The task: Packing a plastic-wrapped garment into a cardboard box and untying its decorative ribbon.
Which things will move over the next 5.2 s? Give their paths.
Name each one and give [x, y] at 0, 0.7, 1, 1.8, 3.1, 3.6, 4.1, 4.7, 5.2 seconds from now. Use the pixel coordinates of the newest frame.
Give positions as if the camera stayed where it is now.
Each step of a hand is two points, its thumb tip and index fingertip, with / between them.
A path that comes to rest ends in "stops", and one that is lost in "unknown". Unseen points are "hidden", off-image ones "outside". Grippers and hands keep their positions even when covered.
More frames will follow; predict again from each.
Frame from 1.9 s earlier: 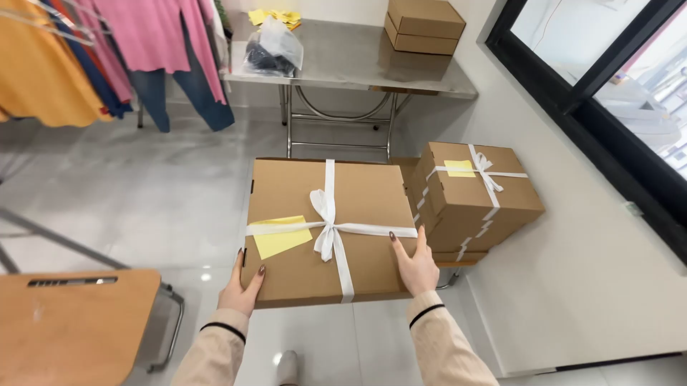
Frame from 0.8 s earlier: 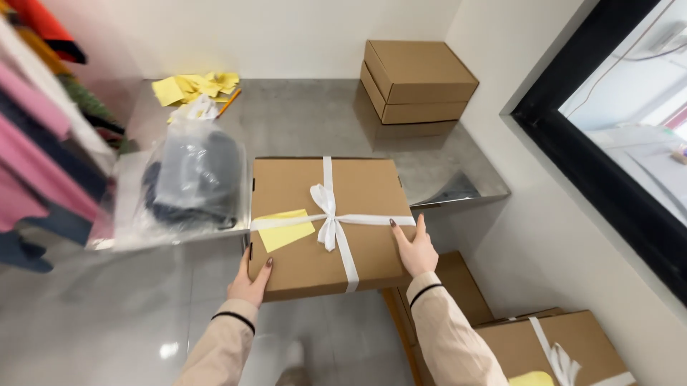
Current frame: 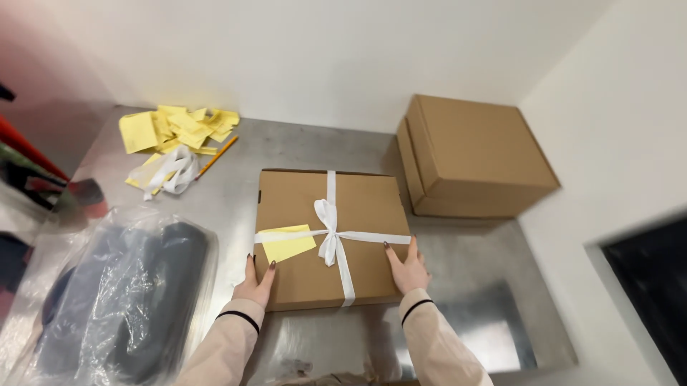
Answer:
flat brown cardboard box: [332, 238] [323, 218] stops
yellow paper note: [288, 242] [285, 227] [291, 200] [188, 116] stops
white ribbon: [332, 234] [320, 216] [320, 216] [320, 216] [320, 216] [320, 214] [322, 214] [322, 207] [323, 207]
left hand: [276, 263]/[251, 258] [280, 217]/[275, 214] [278, 196]/[276, 200] [175, 130]/[169, 123] [309, 224]/[306, 200] [313, 226]/[308, 201] [319, 227]/[320, 206] stops
right hand: [384, 243]/[413, 238] [321, 212]/[339, 186] [318, 209]/[333, 189] [317, 210]/[330, 188] [337, 206]/[337, 197] [319, 202]/[326, 205] [323, 204]/[325, 205] [348, 163]/[348, 165] [345, 170]/[359, 159]

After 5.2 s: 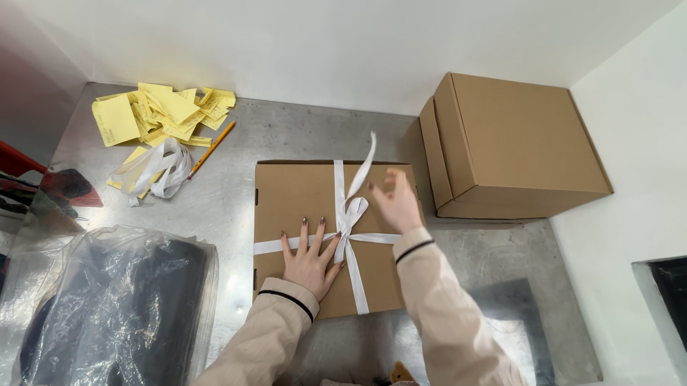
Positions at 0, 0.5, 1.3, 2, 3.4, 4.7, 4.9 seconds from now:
left hand: [343, 261]/[340, 236] [339, 265]/[340, 256] [333, 245]/[328, 234] [334, 225]/[332, 209] [343, 237]/[340, 238] [335, 240]/[337, 231] [335, 241]/[337, 233]
right hand: [372, 187]/[388, 172] [344, 242]/[350, 250] [351, 238]/[354, 232] [369, 241]/[372, 244] [360, 243]/[359, 238] [356, 243]/[356, 239] [354, 241]/[352, 236]

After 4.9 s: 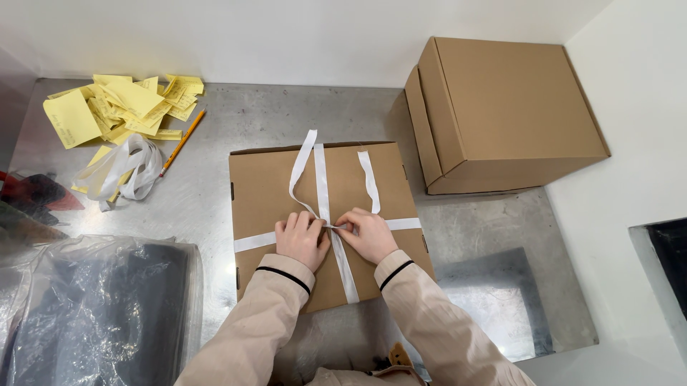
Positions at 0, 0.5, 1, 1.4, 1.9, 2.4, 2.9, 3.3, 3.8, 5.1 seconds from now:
white ribbon: [331, 226] [331, 226] [330, 226] [331, 226] [331, 225] [331, 225] [332, 224] [334, 222] [341, 218] [352, 222]
left hand: [320, 232]/[322, 224] [321, 228]/[323, 228] [323, 226]/[323, 229] [323, 226]/[323, 229] [324, 225]/[324, 230] [325, 224]/[323, 229] [325, 224]/[325, 226] [326, 225]/[327, 224] [326, 225]/[327, 220] [347, 226]/[344, 224]
right hand: [340, 231]/[338, 226] [339, 232]/[339, 228] [339, 232]/[339, 229] [346, 225]/[341, 222] [341, 228]/[337, 225] [340, 229]/[341, 230] [339, 227]/[340, 230] [344, 226]/[341, 227] [359, 223]/[357, 219] [360, 224]/[358, 221]

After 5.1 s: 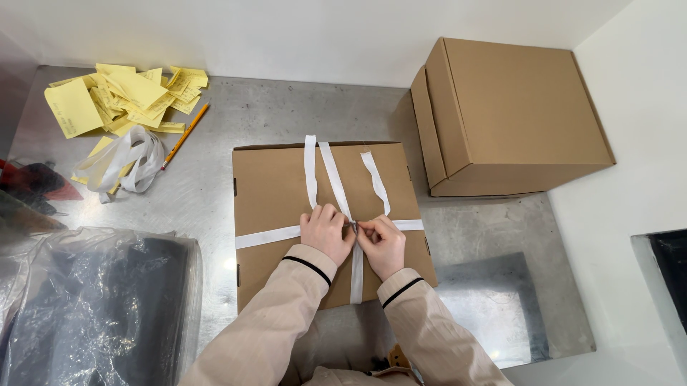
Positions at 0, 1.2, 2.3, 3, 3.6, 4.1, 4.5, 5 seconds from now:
left hand: [347, 228]/[344, 226] [319, 227]/[318, 224] [317, 225]/[314, 224] [318, 229]/[314, 225] [332, 227]/[323, 222] [334, 224]/[329, 225] [308, 213]/[318, 225] [304, 235]/[287, 227]
right hand: [360, 227]/[359, 224] [367, 229]/[371, 212] [405, 214]/[420, 196] [447, 179]/[439, 182] [389, 225]/[395, 217] [371, 240]/[384, 238] [370, 240]/[383, 237] [363, 243]/[366, 239]

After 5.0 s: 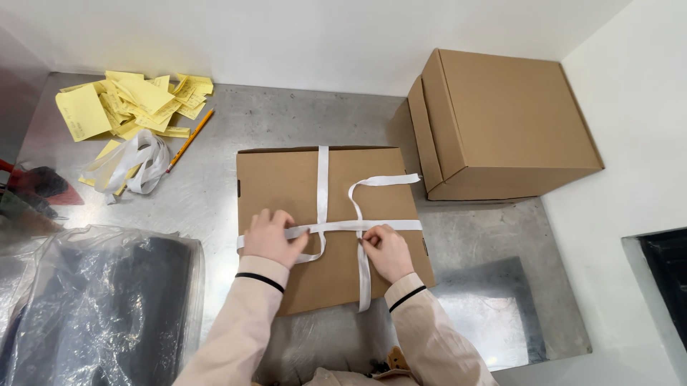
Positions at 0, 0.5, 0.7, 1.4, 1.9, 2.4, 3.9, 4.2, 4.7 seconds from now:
white ribbon: [341, 226] [342, 237] [338, 243] [325, 250] [344, 248] [359, 243] [349, 129] [375, 99] [355, 149]
left hand: [306, 236]/[289, 229] [324, 244]/[308, 244] [325, 251]/[311, 251] [322, 265]/[312, 259] [319, 259]/[311, 258] [318, 258]/[309, 258] [295, 176]/[298, 217] [337, 151]/[361, 167] [367, 172]/[365, 200]
right hand: [363, 245]/[366, 241] [375, 293]/[371, 287] [351, 236]/[352, 233] [328, 108]/[324, 104] [343, 280]/[362, 277] [441, 310]/[442, 316] [413, 141]/[394, 163] [407, 82]/[383, 110] [339, 106]/[324, 120]

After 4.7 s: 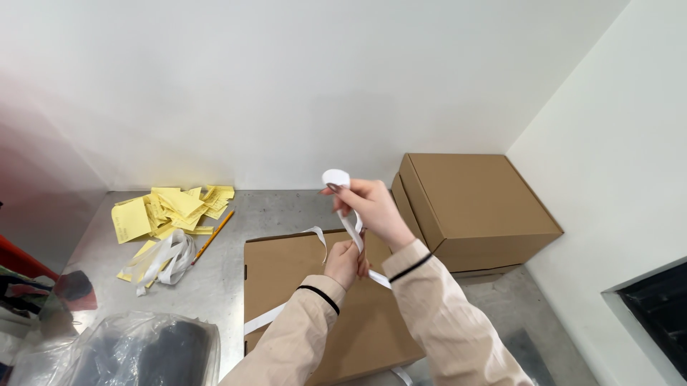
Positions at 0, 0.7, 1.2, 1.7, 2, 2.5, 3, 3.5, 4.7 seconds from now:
white ribbon: [349, 220] [355, 239] [356, 211] [354, 252] [351, 255] [367, 232] [314, 212] [324, 266] [313, 249]
left hand: [361, 240]/[361, 263] [337, 201]/[343, 233] [325, 197]/[354, 205] [346, 223]/[347, 246] [333, 219]/[337, 245] [321, 213]/[323, 243] [291, 203]/[313, 210] [326, 221]/[329, 242] [331, 222]/[340, 241]
right hand: [336, 189]/[327, 199] [398, 244]/[387, 260] [350, 155]/[335, 186] [357, 215]/[347, 216] [354, 310]/[355, 273] [394, 217]/[399, 247] [323, 170]/[328, 210] [358, 248]/[350, 224] [301, 296]/[299, 302]

